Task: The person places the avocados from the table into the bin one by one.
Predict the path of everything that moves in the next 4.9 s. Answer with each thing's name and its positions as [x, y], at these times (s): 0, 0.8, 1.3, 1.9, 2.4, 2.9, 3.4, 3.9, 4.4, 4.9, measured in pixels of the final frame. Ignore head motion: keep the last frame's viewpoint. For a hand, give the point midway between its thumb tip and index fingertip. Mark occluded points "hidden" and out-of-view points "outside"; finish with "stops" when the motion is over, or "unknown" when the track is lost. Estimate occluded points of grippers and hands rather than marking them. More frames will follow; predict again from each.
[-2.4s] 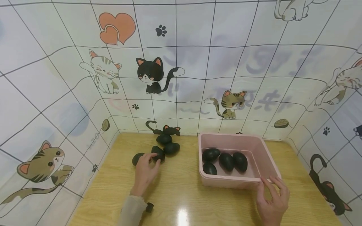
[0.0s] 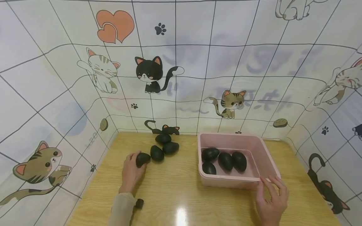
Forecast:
dark green avocado: [143, 159] [141, 159] [141, 158] [142, 157] [143, 157] [145, 156] [148, 155] [152, 152] [156, 151] [162, 151]
left hand: [145, 158] [143, 158] [143, 156] [145, 156] [147, 155] [149, 155] [151, 153] [155, 151] [160, 150] [167, 149]

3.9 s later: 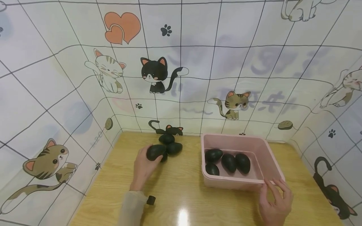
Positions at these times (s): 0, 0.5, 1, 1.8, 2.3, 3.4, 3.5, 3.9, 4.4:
dark green avocado: [156, 152] [160, 151] [165, 150] [176, 150] [183, 152] [204, 155] [206, 156] [210, 157] [249, 176]
left hand: [159, 151] [164, 150] [170, 149] [181, 149] [188, 151] [210, 156] [211, 155] [215, 156] [211, 155]

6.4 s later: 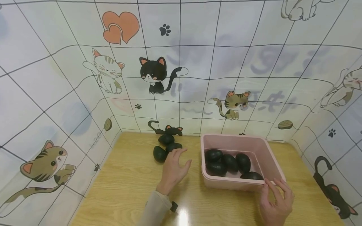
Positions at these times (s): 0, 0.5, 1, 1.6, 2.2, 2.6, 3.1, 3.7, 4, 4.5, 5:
left hand: [191, 155] [188, 154] [183, 154] [175, 155] [169, 153] stops

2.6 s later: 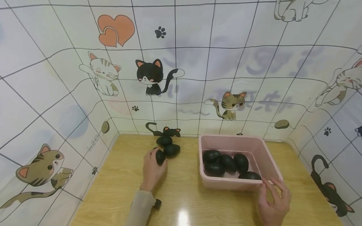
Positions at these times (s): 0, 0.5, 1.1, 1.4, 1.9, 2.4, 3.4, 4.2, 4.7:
dark green avocado: [159, 156] [159, 156] [159, 155] [158, 156] [159, 156] [160, 156] [162, 154] [164, 152] [167, 152]
left hand: [164, 155] [163, 154] [163, 153] [163, 154] [163, 154] [165, 154] [167, 151] [170, 150] [173, 150]

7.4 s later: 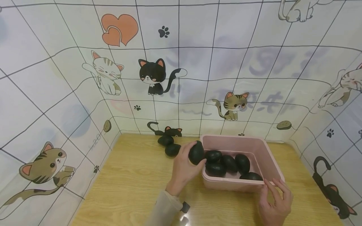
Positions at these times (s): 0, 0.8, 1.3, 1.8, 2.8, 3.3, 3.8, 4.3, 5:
dark green avocado: [196, 153] [205, 155] [210, 157] [214, 159] [219, 168] stops
left hand: [204, 151] [213, 153] [218, 155] [221, 157] [209, 154] [203, 154] [200, 154] [196, 154] [190, 153]

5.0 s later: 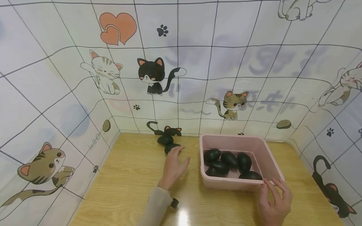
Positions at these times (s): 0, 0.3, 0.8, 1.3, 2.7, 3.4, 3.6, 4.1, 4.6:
left hand: [189, 153] [188, 152] [185, 152] [182, 152] [176, 147] [178, 149] stops

